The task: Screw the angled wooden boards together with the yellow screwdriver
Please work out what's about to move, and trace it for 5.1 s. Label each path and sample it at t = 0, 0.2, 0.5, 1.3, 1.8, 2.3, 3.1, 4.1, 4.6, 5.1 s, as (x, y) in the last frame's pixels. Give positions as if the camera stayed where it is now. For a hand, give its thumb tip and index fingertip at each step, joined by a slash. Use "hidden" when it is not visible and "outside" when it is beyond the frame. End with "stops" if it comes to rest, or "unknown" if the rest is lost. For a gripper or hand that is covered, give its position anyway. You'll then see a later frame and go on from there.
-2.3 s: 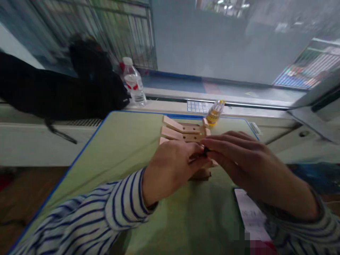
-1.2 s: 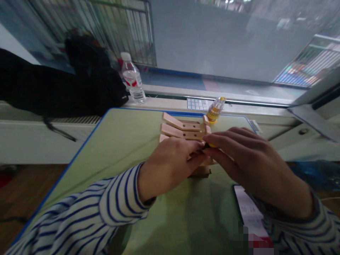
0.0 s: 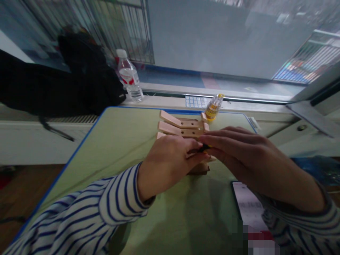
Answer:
right hand: (213, 154)/(196, 140) (212, 155)/(197, 141) (212, 155)/(199, 142) (208, 154)/(195, 133) (210, 154)/(195, 139) (209, 153)/(200, 138) (208, 153)/(198, 132) (210, 154)/(198, 138) (208, 153)/(199, 139) (209, 153)/(195, 137)

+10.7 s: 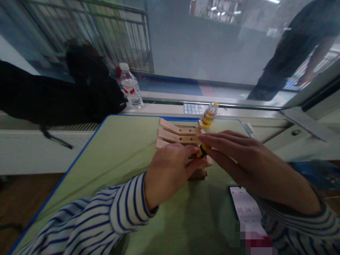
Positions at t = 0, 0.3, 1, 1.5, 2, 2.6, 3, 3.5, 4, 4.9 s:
yellow and black screwdriver: (202, 151) (201, 152) (202, 150) (203, 149) (203, 150) (203, 150) (204, 150) (205, 149) (205, 148) (234, 207)
left hand: (205, 160)/(198, 157) (204, 159)/(198, 156) (205, 160)/(201, 158) (206, 161)/(202, 153) (205, 157)/(197, 158) (204, 158)/(198, 160) (204, 157)/(199, 158) (204, 157)/(200, 157) (203, 156)/(202, 156) (150, 175)/(151, 168)
right hand: (213, 157)/(196, 141) (208, 158)/(194, 145) (206, 157)/(196, 148) (205, 155)/(197, 149) (205, 158)/(193, 147) (205, 159)/(193, 146) (203, 160)/(194, 145) (202, 158)/(196, 146) (202, 157)/(197, 145) (251, 216)/(242, 202)

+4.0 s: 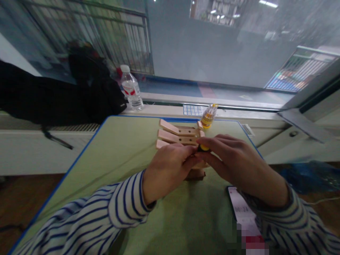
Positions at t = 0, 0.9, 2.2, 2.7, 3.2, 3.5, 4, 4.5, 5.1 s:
yellow and black screwdriver: (203, 147) (235, 211) (213, 182) (213, 193) stops
left hand: (202, 155)/(200, 156) (150, 173)/(151, 167) (123, 185)/(129, 177) (126, 182)/(134, 176) (119, 179)/(129, 172) (121, 179)/(128, 171) (134, 185)/(136, 170) (173, 186)/(170, 165) (166, 180)/(161, 158)
right hand: (200, 156)/(195, 145) (247, 214)/(238, 200) (226, 195)/(217, 192) (169, 217)/(166, 221) (126, 200)/(129, 186) unknown

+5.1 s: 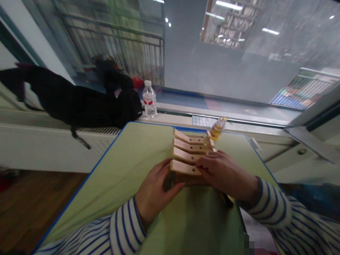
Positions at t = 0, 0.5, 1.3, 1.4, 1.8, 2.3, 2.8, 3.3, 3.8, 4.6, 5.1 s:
yellow and black screwdriver: (227, 200) (227, 200) (227, 200) (227, 200) (227, 200) (227, 200) (226, 193) (247, 181) (270, 156) (221, 151) (218, 151)
left hand: (181, 183)/(177, 163) (178, 173)/(174, 160) (178, 174)/(174, 161) (178, 173)/(174, 161) (179, 174)/(174, 159) (176, 173)/(171, 159) (181, 173)/(184, 157) (179, 171)/(183, 154) (179, 171)/(183, 155) (184, 168)/(190, 153) (185, 168)/(189, 153)
right hand: (199, 168)/(199, 172) (196, 169)/(199, 175) (194, 171)/(197, 178) (194, 171)/(197, 178) (195, 171)/(195, 176) (233, 179)/(229, 178) (227, 206)/(235, 205) (251, 185)/(257, 187) (273, 160)/(270, 145) (225, 154)/(222, 137) (223, 154)/(219, 137)

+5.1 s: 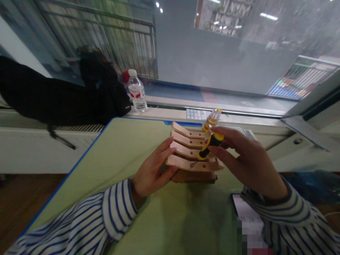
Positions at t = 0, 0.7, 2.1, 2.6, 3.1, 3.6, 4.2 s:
yellow and black screwdriver: (208, 147) (203, 150) (198, 150) (199, 152) (199, 153) (198, 151) (194, 152)
left hand: (174, 167)/(177, 150) (173, 168)/(177, 151) (168, 156)/(178, 139) (168, 155)/(179, 139) (168, 155)/(178, 139) (171, 163)/(178, 139) (172, 162)/(177, 139)
right hand: (214, 151)/(210, 131) (210, 154)/(205, 136) (205, 158)/(205, 140) (204, 161)/(209, 146) (203, 162)/(210, 148) (203, 161)/(208, 143) (203, 161)/(200, 143)

